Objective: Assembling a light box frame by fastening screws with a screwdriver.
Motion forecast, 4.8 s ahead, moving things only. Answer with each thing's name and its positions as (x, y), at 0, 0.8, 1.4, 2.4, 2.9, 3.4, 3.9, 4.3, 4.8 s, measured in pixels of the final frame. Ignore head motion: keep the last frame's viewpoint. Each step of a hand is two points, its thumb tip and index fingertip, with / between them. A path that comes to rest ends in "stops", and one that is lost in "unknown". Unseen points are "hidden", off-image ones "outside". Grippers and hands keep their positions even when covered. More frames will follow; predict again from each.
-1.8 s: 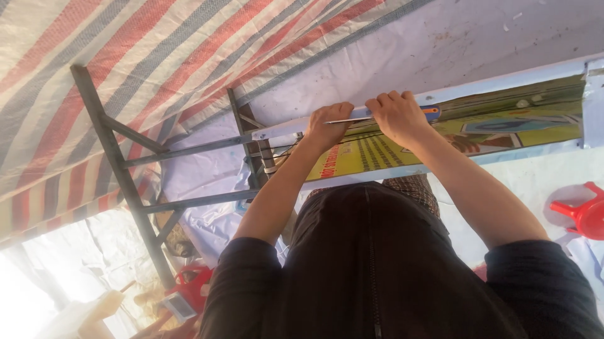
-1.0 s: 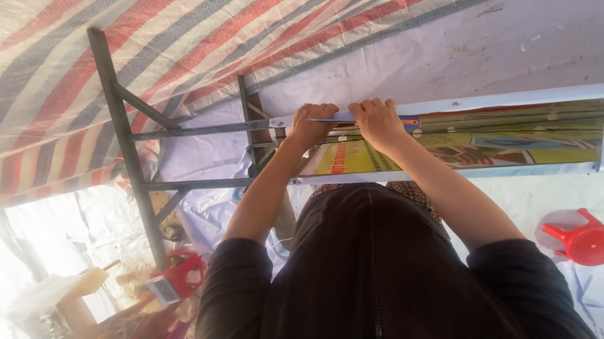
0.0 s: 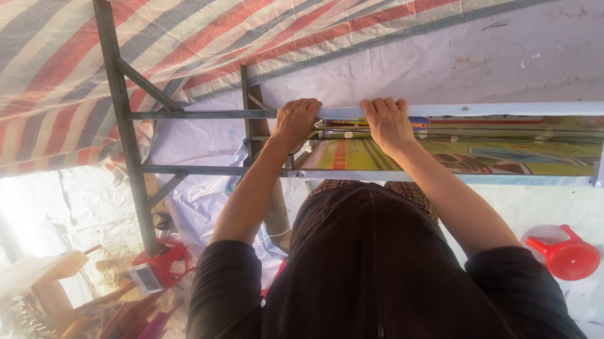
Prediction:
blue and orange screwdriver: (376, 122) (436, 174) (423, 172) (387, 170) (298, 136) (288, 132) (271, 117) (263, 115) (263, 119)
left hand: (316, 121)/(318, 106) (290, 136)/(283, 115) (296, 135)/(285, 110) (291, 130)/(283, 108) (293, 139)/(286, 111) stops
right hand: (374, 116)/(367, 108) (437, 155)/(428, 138) (408, 217)/(419, 176) (401, 191)/(408, 180) (300, 139)/(312, 132) (290, 133)/(304, 127) (268, 121)/(275, 103) (266, 128)/(261, 103) (265, 135)/(267, 110)

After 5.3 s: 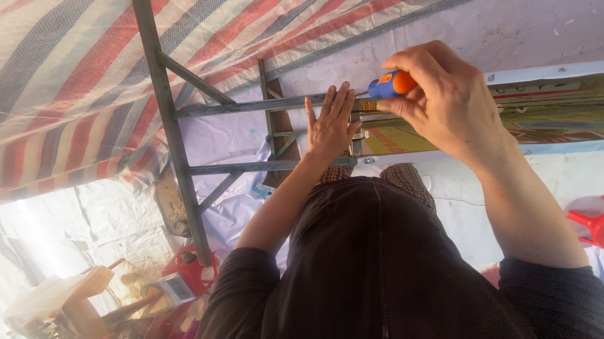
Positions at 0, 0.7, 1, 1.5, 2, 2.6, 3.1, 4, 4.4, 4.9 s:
blue and orange screwdriver: (382, 88) (428, 129) (429, 169) (413, 190) (401, 190) (395, 202) (398, 188) stops
left hand: (358, 122)/(352, 91) (350, 146)/(349, 144) (359, 161)/(355, 159) (356, 159)/(355, 156) (354, 169)/(365, 159) (357, 172)/(364, 156) (357, 173)/(364, 154) stops
right hand: (383, 103)/(390, 70) (428, 138)/(452, 114) (434, 176)/(450, 158) (418, 193)/(428, 177) (405, 196)/(413, 179) (397, 205)/(399, 188) (398, 193)/(405, 175) (396, 194)/(395, 175) (392, 197)/(392, 176) (403, 195)/(396, 181)

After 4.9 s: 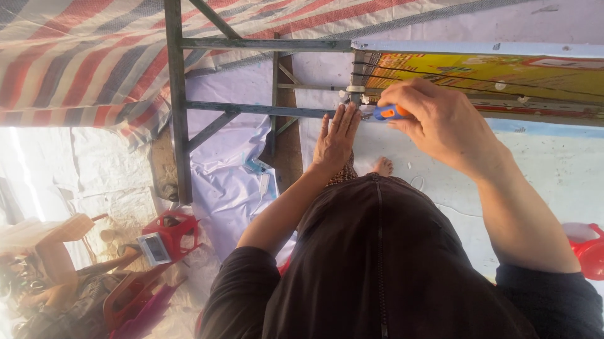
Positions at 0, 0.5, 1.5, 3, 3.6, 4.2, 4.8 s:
blue and orange screwdriver: (383, 113) (389, 110) (399, 98) outside outside outside outside
left hand: (346, 134)/(359, 112) (347, 134)/(359, 111) (347, 137)/(359, 113) (393, 145)/(393, 119) (419, 106)/(422, 90) (377, 98)/(382, 89) (352, 107)/(350, 77)
right hand: (390, 124)/(384, 102) (404, 127)/(393, 98) (406, 119)/(406, 84) outside outside outside outside

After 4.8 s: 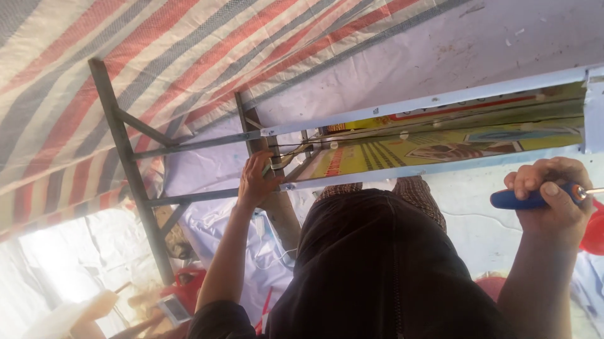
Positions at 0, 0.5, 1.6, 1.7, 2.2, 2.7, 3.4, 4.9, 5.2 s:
blue and orange screwdriver: (564, 194) (552, 187) (562, 204) (558, 206) (483, 188) (460, 180) (458, 176) (539, 219) outside
left hand: (282, 178)/(272, 155) (281, 177)/(274, 161) (277, 160)/(275, 154) (284, 159)/(284, 157) (282, 159)/(285, 165) (264, 158)/(267, 150) (268, 165)/(268, 156) (406, 160)/(411, 141) (433, 158)/(429, 142)
right hand: (545, 190)/(549, 166) (525, 186)/(529, 162) (526, 195)/(533, 179) (519, 193)/(527, 182) (458, 180)/(465, 167) (438, 181)/(444, 163) (438, 180)/(444, 163) (524, 213)/(513, 222) (596, 209)/(580, 216)

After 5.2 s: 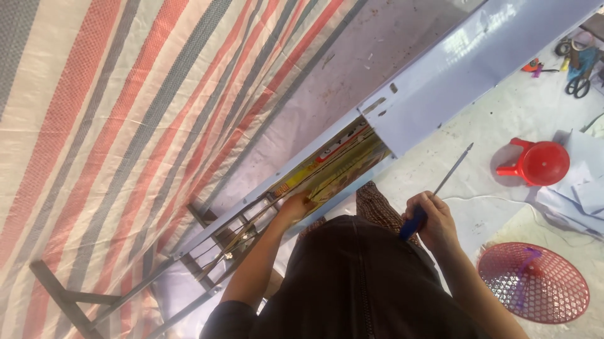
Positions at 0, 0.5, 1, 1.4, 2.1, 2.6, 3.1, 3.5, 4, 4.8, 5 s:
blue and orange screwdriver: (432, 198) (453, 161) (466, 138) (473, 113) (399, 77) (393, 71) (392, 69) (399, 65) (409, 54) (420, 50) (415, 52)
left hand: (317, 203)/(312, 190) (372, 150)/(366, 143) (378, 126)/(374, 126) (369, 129)/(368, 127) (372, 112)/(366, 104) (367, 102)/(364, 102) (383, 93)/(377, 90) (380, 88)/(377, 90) (380, 87)/(377, 92) (380, 91)/(379, 94) (402, 80)/(398, 75)
right hand: (421, 194)/(415, 204) (441, 175)/(436, 161) (447, 156)/(449, 151) (449, 127)/(447, 122) (397, 87)/(396, 79) (391, 82)/(396, 80) (384, 81)/(393, 78) (398, 75)/(402, 72) (403, 62)/(409, 61) (410, 66)/(417, 64) (408, 68)/(416, 63)

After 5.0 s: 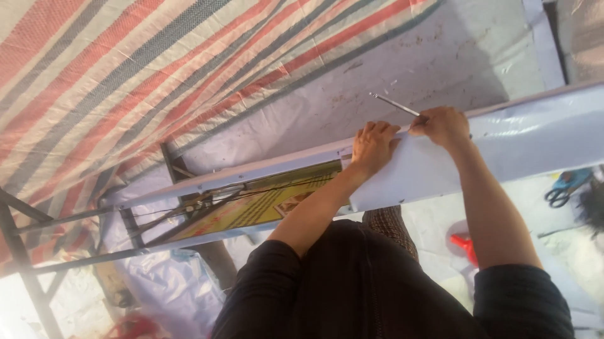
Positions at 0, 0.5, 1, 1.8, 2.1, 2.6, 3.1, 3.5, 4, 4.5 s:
blue and orange screwdriver: (422, 117) (447, 113) (456, 113) (494, 107) (482, 113) (481, 106) (486, 98) (512, 101) (519, 94) (499, 100)
left hand: (395, 140)/(395, 132) (401, 131)/(395, 134) (399, 132)/(394, 135) (427, 123)/(421, 128) (428, 123)/(421, 128) (429, 122)/(420, 128) (457, 117)/(451, 118) stops
right hand: (408, 129)/(418, 126) (439, 123)/(445, 120) (441, 123)/(460, 120) (486, 111)/(481, 104) (471, 120)/(473, 113) (470, 115)/(476, 113) (477, 107)/(482, 103) (497, 112)/(501, 103) (500, 108)/(509, 104) (478, 117)/(490, 109)

